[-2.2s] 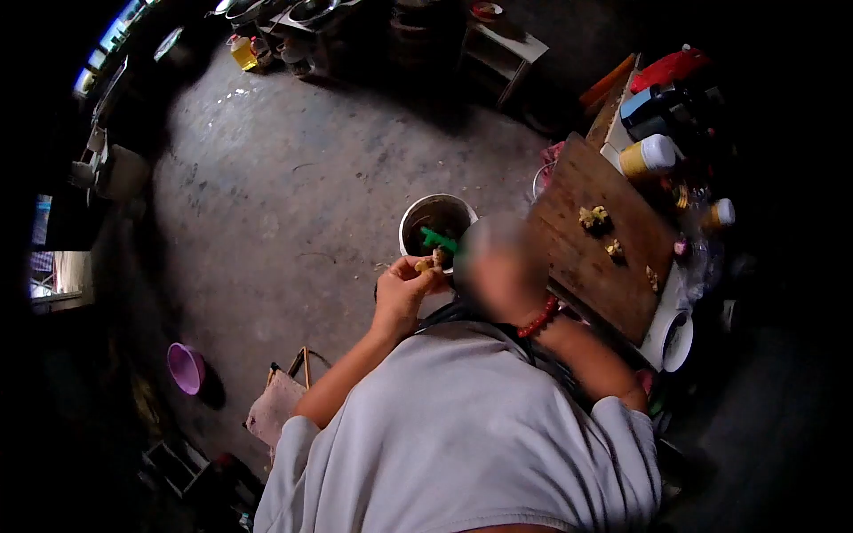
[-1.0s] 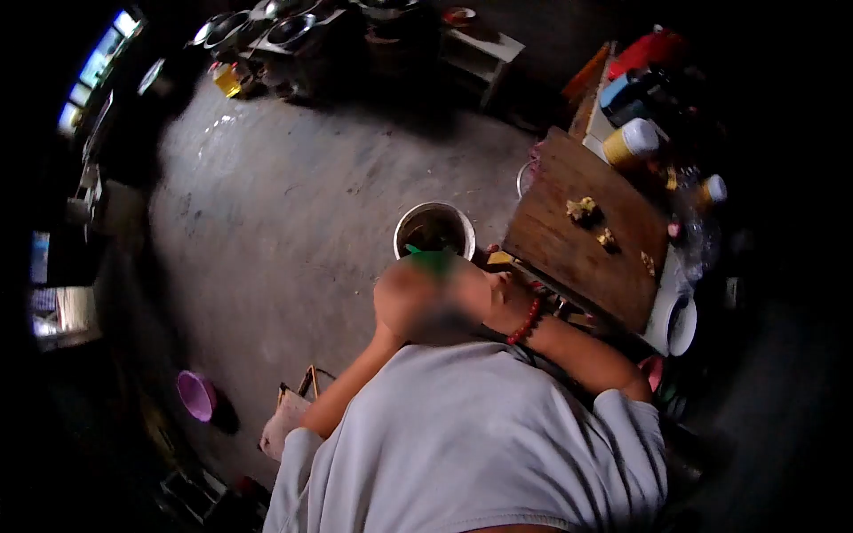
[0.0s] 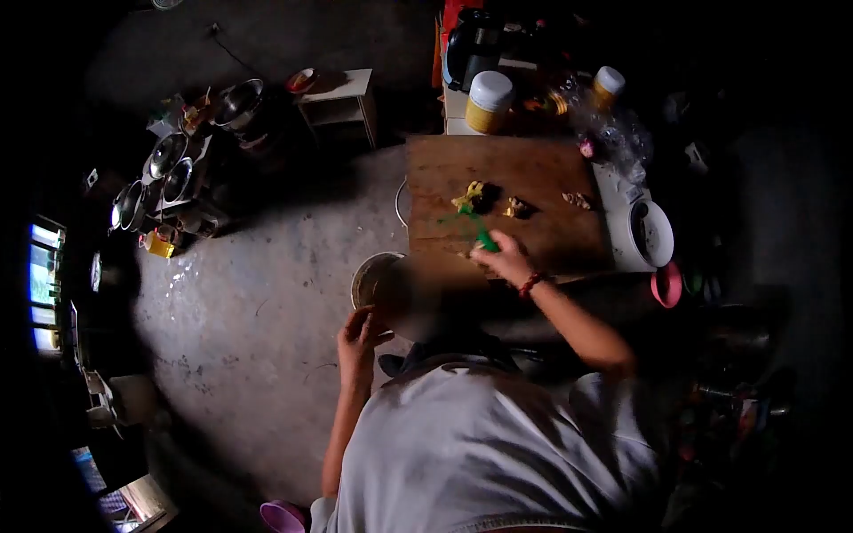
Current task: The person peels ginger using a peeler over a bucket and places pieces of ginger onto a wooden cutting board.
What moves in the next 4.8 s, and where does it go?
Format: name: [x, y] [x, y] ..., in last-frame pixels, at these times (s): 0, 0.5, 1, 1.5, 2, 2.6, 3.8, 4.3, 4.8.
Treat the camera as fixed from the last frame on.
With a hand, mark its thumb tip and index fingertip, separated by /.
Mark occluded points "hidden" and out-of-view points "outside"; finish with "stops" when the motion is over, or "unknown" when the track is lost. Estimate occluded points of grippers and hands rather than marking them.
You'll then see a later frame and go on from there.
green peeler: [481, 232] [512, 195] [435, 221] [321, 335] [326, 349] [339, 323] [336, 329] [335, 360] [342, 313]
small ginger piece: [445, 277] [510, 226] stops
knobby ginger piece: [514, 207] [483, 219] [435, 238] [335, 346] [332, 358] [332, 360] stops
left hand: [373, 314]/[376, 307] [375, 314]/[364, 292] [357, 329]/[354, 309] [336, 352]/[332, 332] [331, 361]/[325, 342] [330, 367]/[328, 349] [336, 376]/[327, 355] [338, 376]/[325, 350] [345, 388]/[324, 356]
right hand: [473, 252]/[479, 248] [503, 210]/[517, 198] [433, 244]/[444, 216] [341, 346]/[336, 327] [349, 348]/[347, 337] [361, 325]/[359, 315] [361, 329]/[358, 319] [358, 359]/[356, 349] [368, 316]/[368, 307]

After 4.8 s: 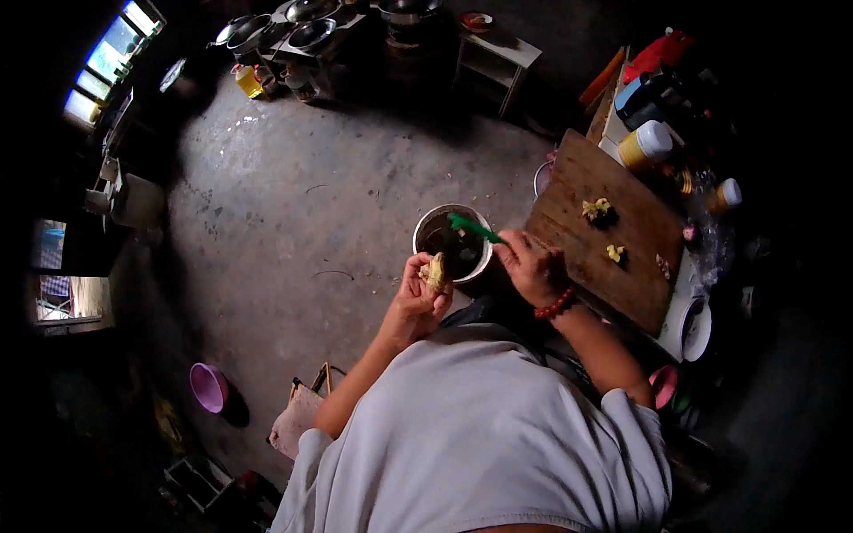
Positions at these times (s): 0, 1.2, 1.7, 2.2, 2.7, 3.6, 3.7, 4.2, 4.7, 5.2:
green peeler: [476, 229] [447, 276] [466, 238] [455, 245] [444, 264] [446, 238] [444, 251] [443, 255] [449, 257] [453, 255]
knobby ginger piece: [435, 272] [449, 286] [448, 271] [452, 268] [446, 277] [441, 263] [440, 266] [441, 268] [448, 268] [437, 269]
left hand: [435, 299]/[428, 258] [453, 284]/[464, 273] [435, 270]/[462, 268] [441, 270]/[452, 263] [445, 275]/[446, 262] [440, 267]/[433, 261] [437, 266]/[433, 260] [427, 265]/[436, 254] [440, 270]/[441, 249] [430, 272]/[436, 254]
right hand: [501, 247]/[506, 239] [478, 284]/[474, 271] [489, 259]/[492, 253] [478, 262]/[483, 252] [478, 273]/[482, 266] [488, 259]/[490, 247] [483, 263]/[483, 251] [478, 263]/[476, 256] [477, 270]/[478, 267] [490, 263]/[490, 252]

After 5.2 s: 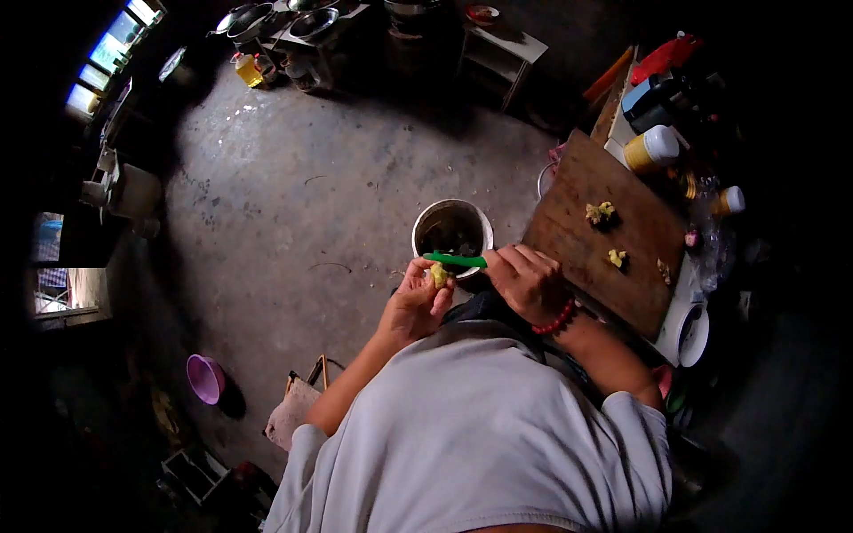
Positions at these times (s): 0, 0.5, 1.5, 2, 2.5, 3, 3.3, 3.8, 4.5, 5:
green peeler: [456, 260] [445, 265] [433, 247] [432, 232] [428, 263] [435, 255] [442, 251] [449, 254] [575, 260] [625, 253]
knobby ginger piece: [439, 274] [444, 278] [430, 280] [415, 261] [428, 274] [434, 267] [435, 262] [446, 268] [491, 247] [602, 237]
left hand: [432, 278]/[438, 258] [436, 284]/[433, 257] [412, 280]/[436, 273] [399, 260]/[419, 253] [408, 266]/[432, 250] [424, 265]/[435, 246] [428, 267]/[439, 237] [440, 276]/[457, 243] [485, 251]/[489, 250] [593, 257]/[595, 244]
right hand: [492, 269]/[493, 258] [477, 275]/[480, 262] [445, 276]/[445, 265] [441, 263]/[447, 263] [459, 270]/[457, 259] [472, 255]/[472, 244] [471, 260]/[470, 249] [473, 268]/[473, 255] [579, 274]/[584, 265] [620, 261]/[634, 251]

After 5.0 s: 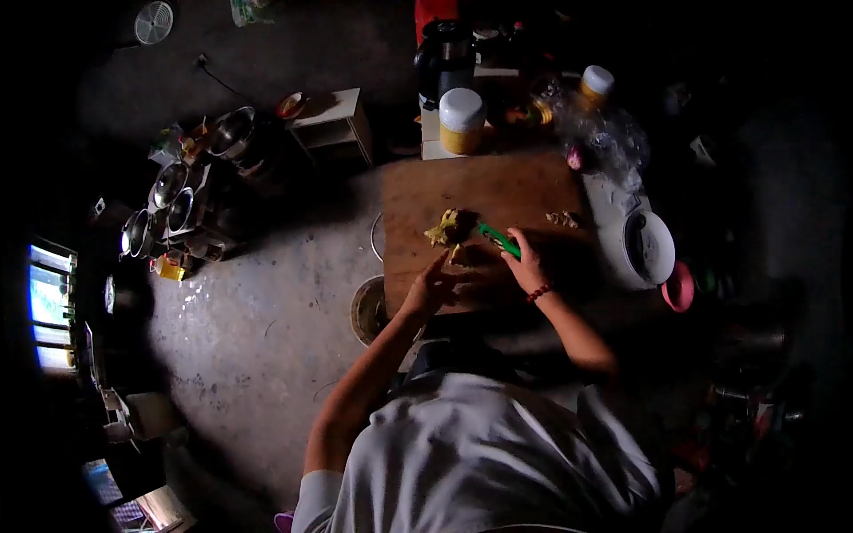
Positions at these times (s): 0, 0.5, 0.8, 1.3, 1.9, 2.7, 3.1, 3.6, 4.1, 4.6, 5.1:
green peeler: [500, 240] [518, 233] [515, 229] [524, 242] [524, 242] [524, 242] [524, 242] [524, 242] [524, 242] [534, 226] [544, 210]
large ginger chunk: [443, 228] [446, 219] [436, 238] [395, 315] [342, 368] [329, 357] [372, 334] [400, 321] [395, 325] [366, 347] [354, 363]
elongated ginger piece: hidden hidden hidden hidden hidden hidden hidden hidden [448, 232] [483, 224] [483, 224]
left hand: [454, 280]/[453, 263] [449, 236]/[436, 223] [422, 254]/[433, 251] [374, 321]/[397, 307] [334, 382]/[339, 367] [300, 358]/[315, 343] [376, 367]/[370, 325] [404, 317]/[394, 307] [361, 312]/[391, 306] [340, 343]/[366, 329] [337, 351]/[354, 357]
right hand: [499, 252]/[507, 231] [524, 248]/[533, 229] [527, 236]/[532, 223] [401, 294]/[400, 296] [344, 380]/[340, 364] [332, 366]/[326, 345] [388, 330]/[387, 325] [397, 340]/[390, 322] [447, 243]/[451, 223] [502, 220]/[509, 205] [544, 231]/[551, 224]

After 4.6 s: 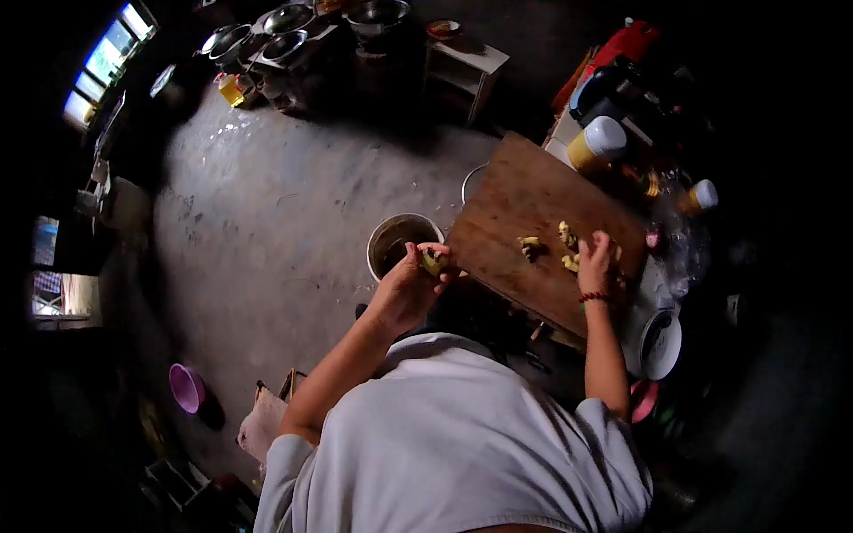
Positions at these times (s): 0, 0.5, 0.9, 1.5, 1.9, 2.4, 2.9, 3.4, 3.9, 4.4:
green peeler: [599, 265] [612, 259] [392, 259] [344, 268] [363, 236] [365, 255] [364, 251] [386, 228] [383, 222] [371, 235]
large ginger chunk: [432, 263] [392, 272] [388, 276] [367, 288] [366, 257] [368, 263] [364, 266] [362, 268] [367, 260] [360, 260]
left hand: [410, 243]/[442, 247] [382, 250]/[396, 266] [384, 262]/[392, 275] [370, 271]/[375, 285] [352, 257]/[370, 254] [365, 257]/[375, 259] [352, 259]/[367, 263] [350, 261]/[363, 275] [358, 258]/[377, 246] [352, 254]/[365, 244]
right hand: [581, 242]/[593, 235] [601, 275]/[608, 274] [420, 273]/[420, 260] [355, 291]/[359, 275] [380, 258]/[384, 259] [389, 269]/[393, 260] [401, 262]/[397, 261] [407, 255]/[407, 250] [385, 261]/[395, 253] [387, 255]/[394, 239]

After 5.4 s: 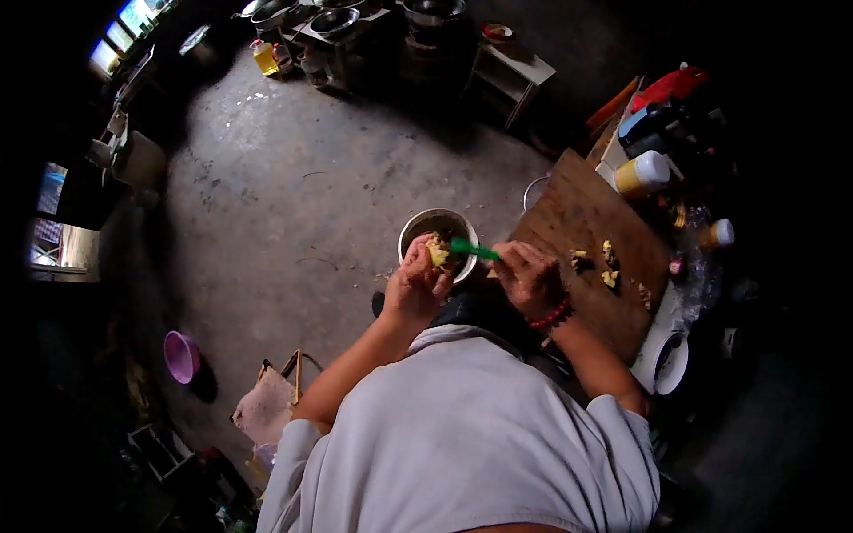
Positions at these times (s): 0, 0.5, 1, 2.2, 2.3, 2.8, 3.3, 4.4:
green peeler: [473, 249] [469, 254] [477, 246] [454, 245] [450, 248] [416, 234] [398, 213] [386, 186]
large ginger chunk: [439, 252] [461, 270] [466, 274] [445, 253] [443, 258] [412, 249] [394, 231] [377, 229]
left hand: [424, 243]/[431, 236] [454, 262]/[467, 257] [461, 260]/[478, 276] [441, 252]/[452, 236] [438, 254]/[447, 237] [408, 251]/[417, 236] [388, 235]/[395, 220] [362, 225]/[384, 216]
right hand: [491, 262]/[495, 249] [488, 269]/[494, 263] [483, 275]/[483, 266] [476, 264]/[481, 257] [472, 266]/[477, 259] [435, 258]/[445, 252] [414, 242]/[425, 238] [394, 212]/[404, 204]

